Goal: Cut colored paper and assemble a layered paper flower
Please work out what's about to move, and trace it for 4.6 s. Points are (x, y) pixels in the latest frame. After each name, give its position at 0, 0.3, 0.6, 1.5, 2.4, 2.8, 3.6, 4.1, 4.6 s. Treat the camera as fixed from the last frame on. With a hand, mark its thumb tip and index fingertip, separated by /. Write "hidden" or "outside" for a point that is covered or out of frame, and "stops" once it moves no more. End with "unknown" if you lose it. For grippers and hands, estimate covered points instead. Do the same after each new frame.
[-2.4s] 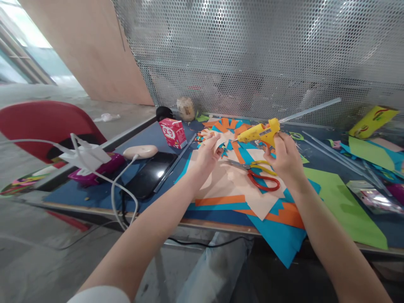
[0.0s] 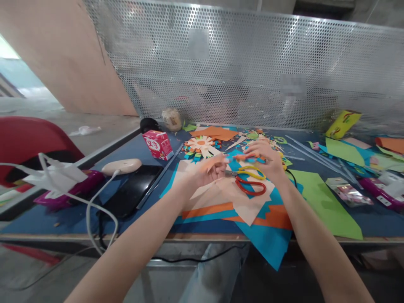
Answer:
layered paper flower with orange center: (246, 157) (242, 149) (239, 155) (246, 161) (238, 157) stops
left hand: (222, 155)/(221, 156) (207, 144)/(207, 145) (225, 160)/(221, 140) (228, 174)/(230, 173) (225, 159)/(218, 135) (221, 151)/(217, 136) (221, 150)/(219, 140) stops
right hand: (246, 159)/(246, 157) (250, 152)/(252, 151) (246, 157)/(248, 155) (256, 161)/(253, 159) (248, 158)/(248, 155) (245, 157)/(247, 155) stops

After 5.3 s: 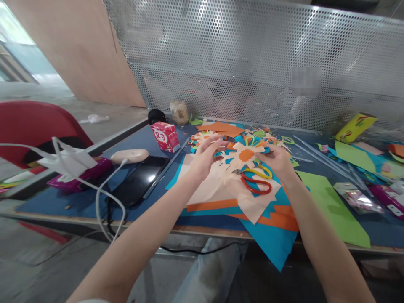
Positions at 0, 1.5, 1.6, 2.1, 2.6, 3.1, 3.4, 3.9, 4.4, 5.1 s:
left hand: (223, 139)/(222, 137) (234, 153)/(230, 145) (231, 150)/(229, 145) (229, 154)/(229, 144) (232, 155)/(230, 146) (224, 139)/(231, 150) (227, 143)/(227, 145) (230, 150)/(226, 145) stops
right hand: (253, 155)/(254, 153) (255, 163)/(248, 163) (255, 163)/(249, 163) (256, 163)/(249, 161) (252, 167)/(245, 166) (257, 154)/(255, 151) (255, 152)/(258, 150) (250, 156)/(255, 156) stops

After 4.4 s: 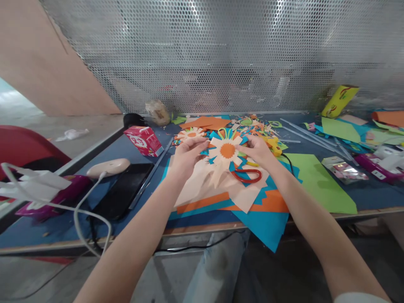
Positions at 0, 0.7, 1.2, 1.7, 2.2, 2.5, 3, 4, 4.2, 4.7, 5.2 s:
layered paper flower with orange center: (227, 151) (226, 152) (225, 152) (231, 143) (231, 144) (231, 144) (246, 130) (265, 121) (264, 122) (251, 126) (233, 146)
orange paper strip: (202, 202) (202, 202) (202, 202) (202, 202) (202, 202) (202, 202) (202, 202) (202, 202) (207, 196) (202, 170) (201, 171)
left hand: (211, 142)/(207, 141) (213, 143)/(209, 142) (215, 147)/(210, 141) (209, 142)/(204, 135) (213, 146)/(208, 138) (217, 150)/(211, 141) (225, 173)/(225, 161) (222, 201)/(224, 191) (224, 200)/(222, 193) (217, 160)/(213, 158) (221, 158)/(213, 162)
right hand: (234, 148)/(237, 146) (234, 148)/(240, 148) (233, 149)/(239, 149) (238, 143)/(243, 142) (238, 143)/(241, 141) (238, 142)/(241, 141) (255, 131)/(257, 131) (275, 122)/(275, 123) (273, 122)/(273, 123) (259, 125)/(259, 124) (238, 143)/(242, 141)

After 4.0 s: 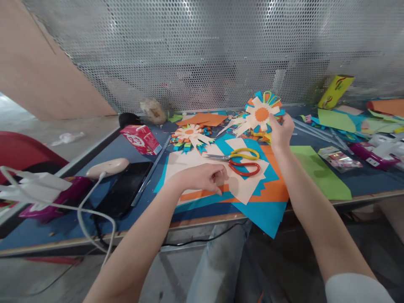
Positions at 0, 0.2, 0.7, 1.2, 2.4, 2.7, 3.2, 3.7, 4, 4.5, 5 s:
layered paper flower with orange center: (261, 114) (260, 115) (247, 120) (231, 140) (229, 140) (230, 141) (251, 123) (227, 155) (224, 166) stops
orange paper strip: (203, 194) (207, 189) (201, 164) (199, 165) (199, 164) (202, 164) (204, 157) (205, 158) (198, 158) (207, 154) (205, 148)
left hand: (222, 194)/(223, 184) (223, 192)/(221, 187) (215, 154)/(211, 153) (218, 152)/(212, 156) (216, 157)/(213, 150) (219, 156)/(214, 152) (216, 150)/(214, 148) (209, 154)/(211, 153) (199, 150)/(201, 150) (212, 147)/(215, 147) (208, 138)/(209, 138)
right hand: (271, 115)/(271, 116) (269, 115)/(269, 116) (255, 119)/(256, 117) (235, 137)/(239, 135) (234, 136)/(241, 121) (234, 135)/(241, 121) (257, 118)/(267, 107) (227, 158)/(220, 141) (221, 165)/(215, 143) (234, 143)/(231, 145) (300, 108)/(296, 121)

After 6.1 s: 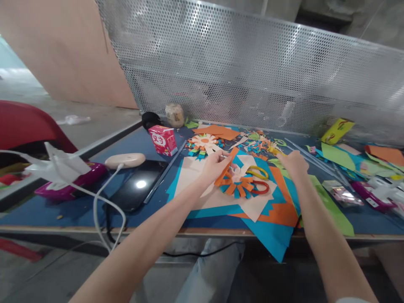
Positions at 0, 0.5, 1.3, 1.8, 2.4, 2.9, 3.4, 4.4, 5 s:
yellow hot glue gun: (278, 151) (285, 139) (263, 142) (262, 142) (262, 142) (272, 145) (277, 161) (277, 161) hidden
layered paper flower with orange center: (237, 181) (237, 181) (237, 181) (237, 181) (237, 181) (237, 181) (237, 181) (235, 175) (255, 154)
orange paper strip: (226, 167) (227, 167) (228, 170) (228, 169) (226, 166) (228, 167) (224, 164) (220, 161) (224, 160)
left hand: (234, 156)/(231, 158) (235, 157)/(231, 160) (237, 158)/(231, 160) (235, 158)/(230, 160) (235, 155)/(229, 157) (239, 158)/(234, 160) (231, 155)/(230, 158) (225, 151)/(224, 155) (229, 152)/(225, 155)
right hand: (277, 155)/(293, 154) (284, 145)/(288, 149) (264, 155)/(271, 142) (264, 155)/(269, 143) (267, 154)/(271, 143) (271, 152)/(275, 152) (247, 167)/(248, 164) (243, 187)/(234, 180) (269, 144)/(263, 151)

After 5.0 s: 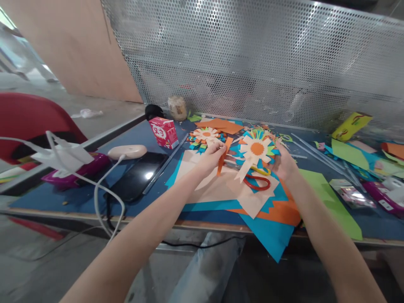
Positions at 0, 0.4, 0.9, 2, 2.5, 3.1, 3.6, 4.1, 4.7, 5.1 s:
layered paper flower with orange center: (257, 149) (255, 150) (255, 149) (259, 151) (254, 154) stops
orange paper strip: (223, 155) (223, 157) (226, 159) (223, 169) (222, 173) stops
left hand: (229, 146)/(225, 150) (230, 147)/(226, 151) (240, 164)/(232, 154) (242, 163)/(236, 164) (237, 164)/(238, 163) (239, 163)/(243, 162) (233, 164)/(236, 163) (234, 166)/(234, 164) (232, 166)/(232, 163) (230, 164)/(235, 159)
right hand: (272, 139)/(265, 147) (259, 153)/(264, 148) (259, 155)/(264, 147) (263, 153)/(267, 143) (259, 155)/(262, 145) (258, 156)/(262, 148) stops

